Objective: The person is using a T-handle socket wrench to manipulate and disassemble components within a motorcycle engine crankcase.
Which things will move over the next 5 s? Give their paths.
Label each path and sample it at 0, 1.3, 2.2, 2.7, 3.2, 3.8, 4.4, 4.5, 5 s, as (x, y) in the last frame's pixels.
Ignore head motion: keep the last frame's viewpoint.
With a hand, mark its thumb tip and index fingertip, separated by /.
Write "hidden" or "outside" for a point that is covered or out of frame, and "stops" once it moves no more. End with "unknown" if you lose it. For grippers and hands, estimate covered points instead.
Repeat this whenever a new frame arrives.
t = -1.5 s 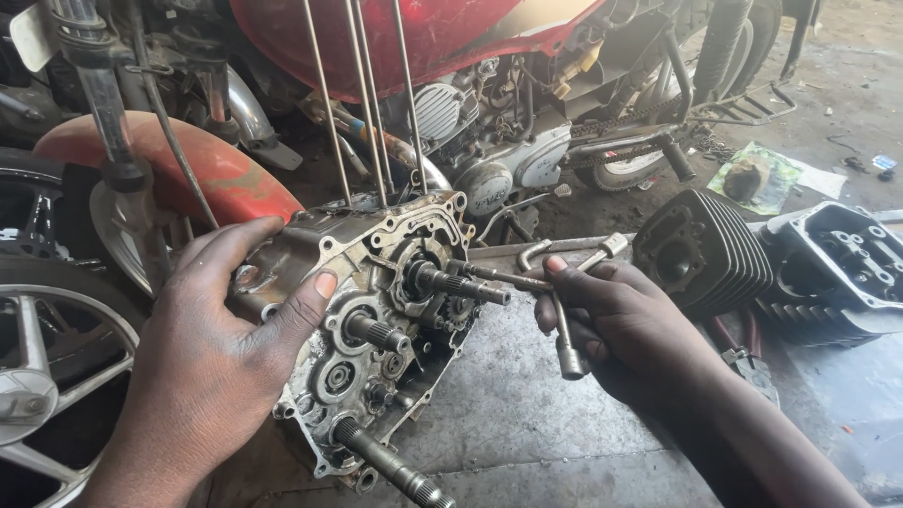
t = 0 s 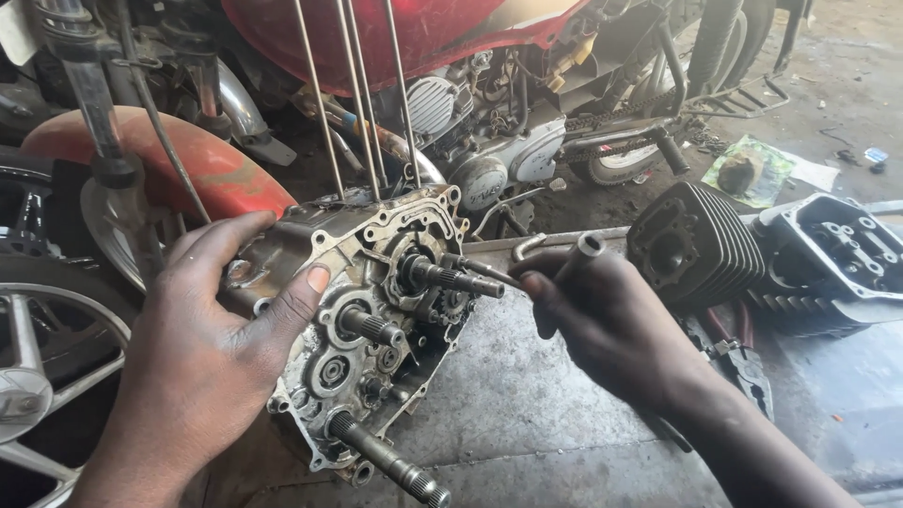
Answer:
right hand: (526, 283)/(509, 284) (533, 256)/(531, 322) (519, 287)/(520, 308) (538, 253)/(524, 277) (516, 302)/(501, 279) (547, 244)/(518, 263) (545, 257)/(529, 263) (525, 263)/(519, 295) (529, 260)/(528, 303)

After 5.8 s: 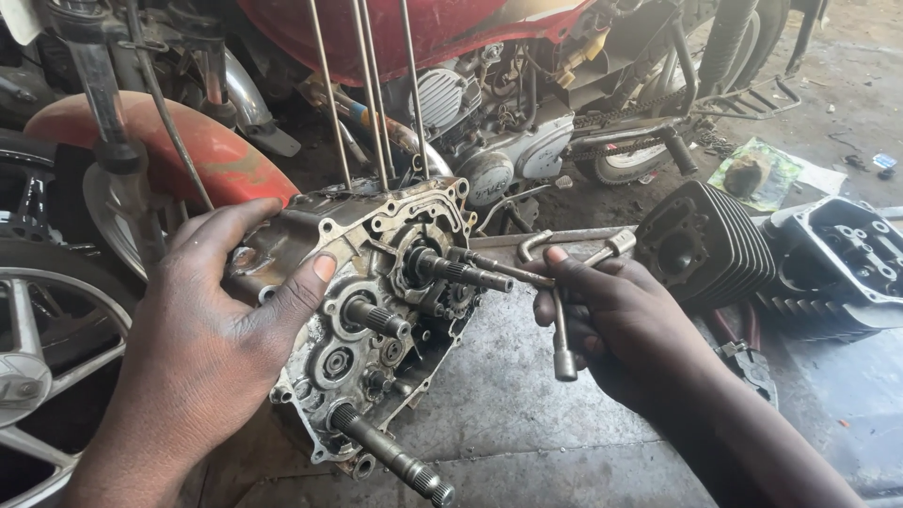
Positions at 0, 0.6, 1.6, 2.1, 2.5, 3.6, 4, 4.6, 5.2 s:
three-way metal socket wrench: (556, 284) (557, 279) (559, 284) (557, 280) (564, 291) (545, 327) (565, 329) (552, 331) (545, 320)
right hand: (549, 253)/(532, 270) (559, 257)/(555, 267) (557, 249)/(541, 272) (556, 252)/(542, 268) (537, 271)/(549, 333) (537, 326)/(510, 313) (535, 315)/(539, 356) (528, 340)/(517, 315) (537, 297)/(526, 322)

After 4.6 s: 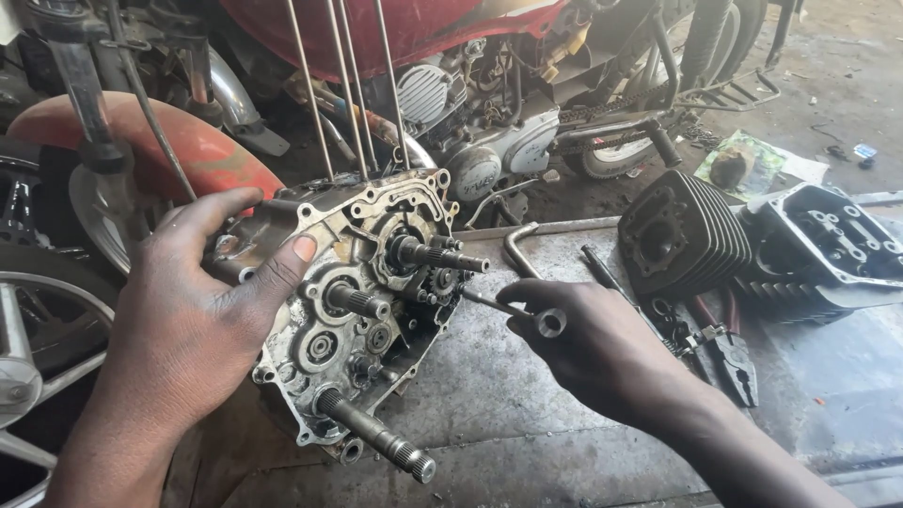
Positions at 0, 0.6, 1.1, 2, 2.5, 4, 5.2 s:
right hand: (510, 326)/(500, 303) (519, 284)/(508, 309) (529, 306)/(501, 303) (535, 276)/(502, 293) (516, 318)/(496, 298) (539, 294)/(531, 293) (530, 282)/(508, 299)

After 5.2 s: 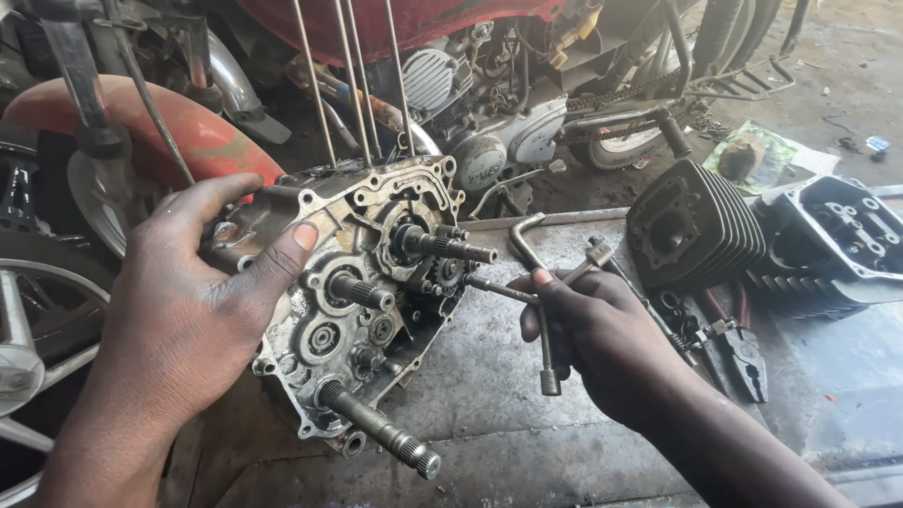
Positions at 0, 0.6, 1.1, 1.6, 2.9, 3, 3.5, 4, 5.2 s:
right hand: (538, 275)/(514, 292) (513, 317)/(502, 293) (524, 282)/(520, 335) (529, 318)/(499, 296) (525, 286)/(518, 320) (525, 287)/(528, 323) (528, 282)/(520, 314) (526, 288)/(531, 345) (536, 284)/(526, 309)

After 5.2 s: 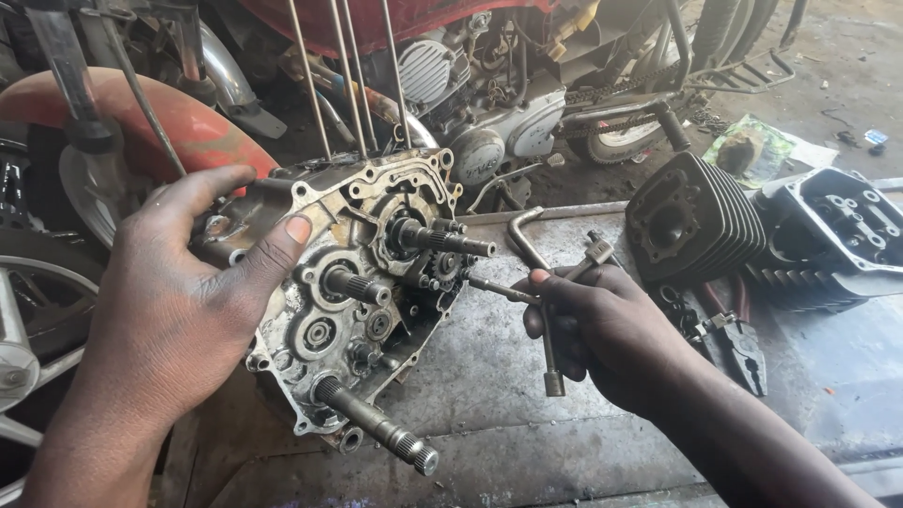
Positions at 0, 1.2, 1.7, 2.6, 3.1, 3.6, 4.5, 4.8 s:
three-way metal socket wrench: (543, 299) (543, 294) (549, 291) (543, 296) (544, 294) (543, 292) (543, 292) (561, 286)
right hand: (533, 279)/(523, 305) (538, 276)/(519, 287) (526, 296)/(515, 286) (546, 265)/(511, 284) (549, 264)/(515, 280) (526, 295)/(506, 285) (529, 293)/(512, 287) (536, 279)/(531, 298)

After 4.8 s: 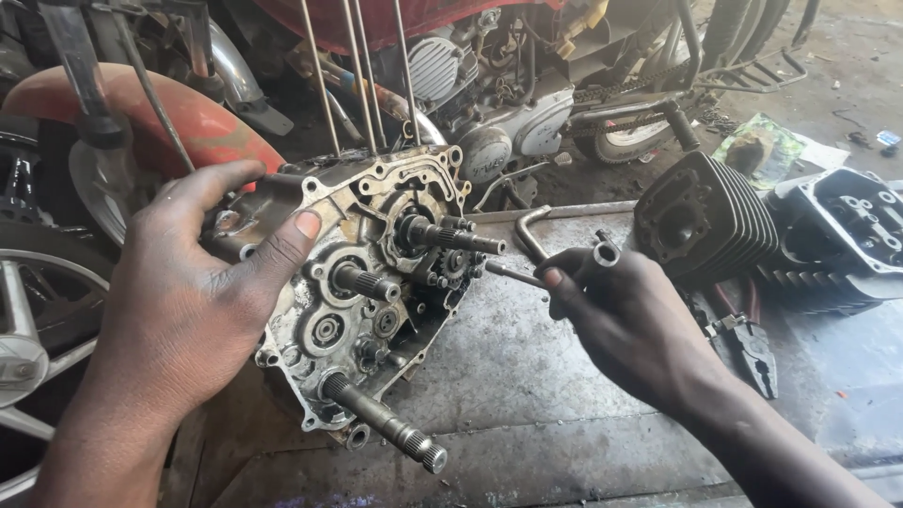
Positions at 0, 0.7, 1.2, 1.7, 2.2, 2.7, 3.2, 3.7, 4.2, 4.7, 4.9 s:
three-way metal socket wrench: (570, 285) (549, 298) (563, 293) (551, 297) (552, 294) (553, 292) (558, 297) stops
right hand: (544, 277)/(538, 297) (547, 273)/(522, 283) (538, 275)/(544, 340) (558, 266)/(528, 287) (556, 269)/(529, 285) (546, 301)/(528, 293) (534, 271)/(541, 333) (546, 269)/(527, 288) (544, 280)/(525, 289) (537, 270)/(539, 334) (550, 276)/(531, 289)

